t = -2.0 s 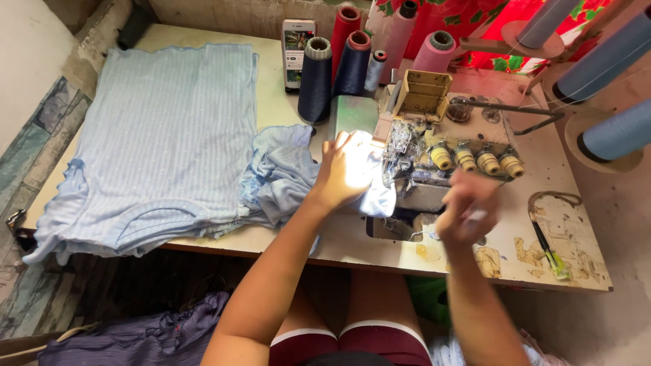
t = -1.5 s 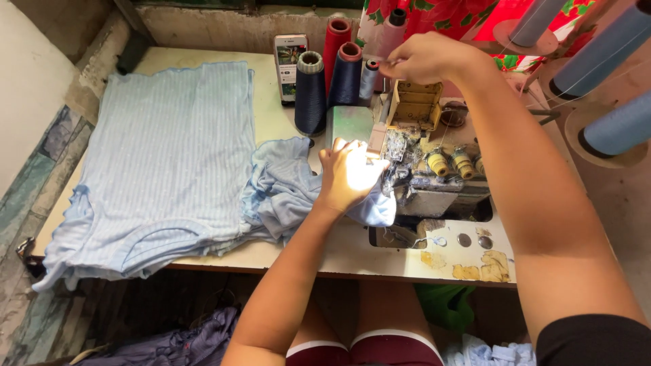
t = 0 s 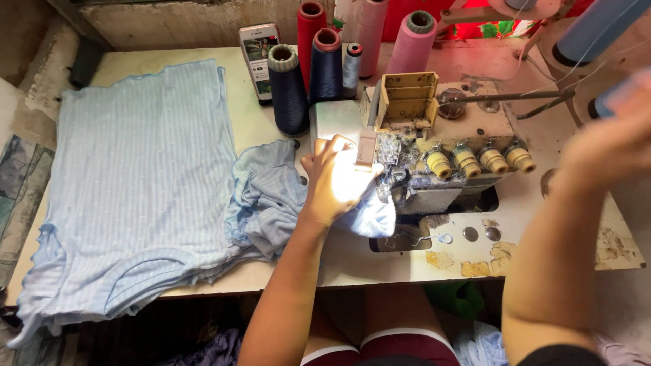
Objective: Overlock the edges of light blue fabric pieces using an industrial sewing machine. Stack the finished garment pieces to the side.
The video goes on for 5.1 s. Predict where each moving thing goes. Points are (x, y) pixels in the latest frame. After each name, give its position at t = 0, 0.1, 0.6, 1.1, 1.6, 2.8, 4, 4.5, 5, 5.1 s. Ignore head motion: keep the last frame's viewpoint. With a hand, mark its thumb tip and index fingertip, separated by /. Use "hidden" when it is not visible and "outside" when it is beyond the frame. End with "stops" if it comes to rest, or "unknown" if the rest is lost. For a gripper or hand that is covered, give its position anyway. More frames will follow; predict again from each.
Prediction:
metal tweezers: hidden hidden hidden (556, 158) (456, 214) (388, 194) (415, 88) (340, 64) (459, 34) (430, 209)
left hand: (380, 173)/(364, 169) (379, 176)/(356, 168) (376, 171)/(371, 167) (362, 167)/(354, 167) (378, 188)/(370, 178) (364, 178)/(348, 152) (358, 165)/(352, 155) (358, 168)/(365, 157) (350, 202)/(345, 190) (355, 211)/(347, 207)

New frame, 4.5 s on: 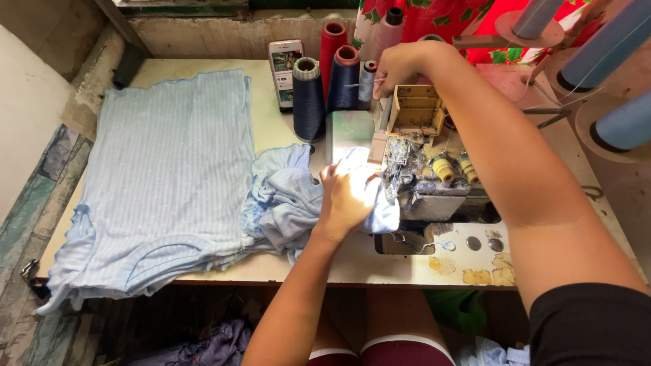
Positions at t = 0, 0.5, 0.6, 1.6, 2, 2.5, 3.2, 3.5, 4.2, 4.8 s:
metal tweezers: (364, 83) (480, 61) (446, 218) (400, 212) (390, 246) (398, 243) (402, 238) (414, 228) (445, 212) (394, 235)
left hand: (376, 180)/(383, 169) (368, 211)/(362, 200) (372, 219)/(364, 216) (361, 175)/(356, 198) (377, 199)/(367, 192) (373, 198)/(369, 181) (357, 218)/(363, 207) (353, 235)/(357, 211) (369, 205)/(362, 204) (367, 205)/(365, 196)
right hand: (378, 94)/(388, 94) (434, 47)/(439, 64) (426, 188)/(420, 177) (376, 200)/(380, 195) (380, 224)/(380, 219) (387, 223)/(386, 222) (399, 212)/(394, 206) (395, 210)/(399, 201) (421, 200)/(429, 194) (379, 218)/(373, 214)

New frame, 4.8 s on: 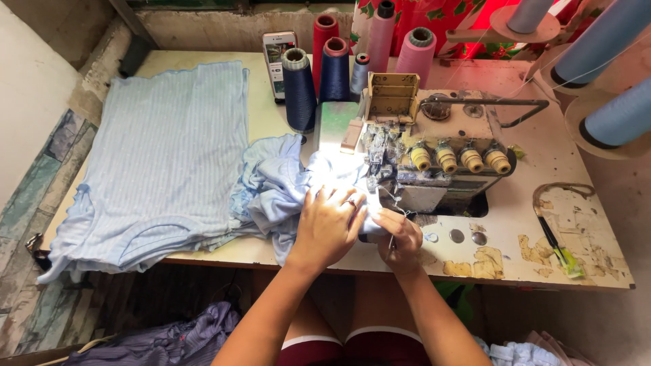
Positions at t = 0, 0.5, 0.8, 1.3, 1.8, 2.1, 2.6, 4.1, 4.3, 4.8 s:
light blue shirt: (301, 189) (301, 189) (299, 190) (297, 192) (298, 192) (296, 194) (297, 193) (299, 197) (300, 205) (300, 209)
metal tweezers: (392, 241) (379, 234) (387, 242) (392, 241) (387, 242) (393, 249) (392, 248) (373, 241) (369, 241) (389, 236)
left hand: (364, 210)/(363, 200) (358, 212)/(360, 201) (356, 208)/(358, 197) (360, 206)/(362, 192) (360, 211)/(357, 198) (362, 213)/(359, 196) (359, 208)/(356, 193) (344, 227)/(324, 218) (339, 196)/(315, 159) (307, 194)/(312, 194)
right hand: (378, 223)/(371, 219) (372, 216)/(362, 214) (376, 222)/(370, 220) (374, 220)/(375, 221) (375, 222)/(372, 218) (384, 224)/(380, 223) (381, 224)/(379, 224) (361, 227)/(360, 219) (365, 230)/(357, 224) (371, 224)/(375, 216)

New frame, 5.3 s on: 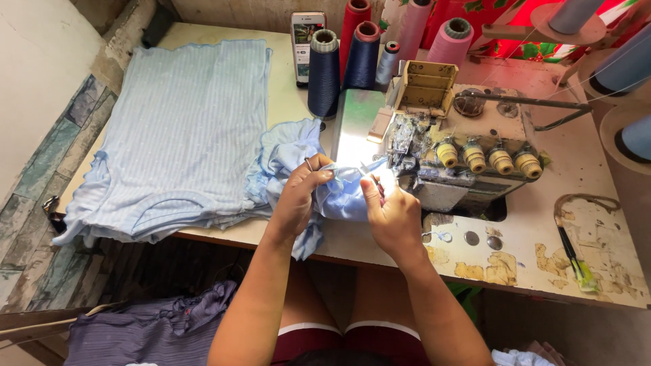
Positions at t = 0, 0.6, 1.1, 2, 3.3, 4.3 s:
metal tweezers: (378, 187) (386, 228) (395, 233) (392, 219) (396, 220) (402, 216)
left hand: (336, 176)/(338, 178) (323, 161)/(327, 170) (319, 175)/(321, 189) (322, 206)/(320, 191) (352, 235)/(351, 224) (382, 215)/(379, 217)
right hand: (368, 182)/(375, 190) (377, 212)/(380, 204) (386, 214)/(381, 212) (387, 205)/(381, 198) (387, 204)/(382, 199) (390, 204)/(391, 198)

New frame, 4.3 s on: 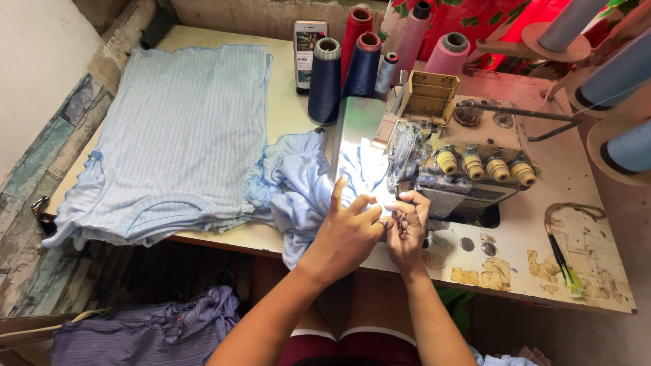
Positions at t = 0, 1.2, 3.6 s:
light blue shirt: (319, 189) (314, 174) (290, 191)
metal tweezers: (400, 224) (406, 198) hidden
left hand: (382, 223)/(379, 224) (374, 160)/(371, 146) (54, 225)/(88, 196)
right hand: (388, 212)/(389, 206) (400, 208)/(408, 217) unknown

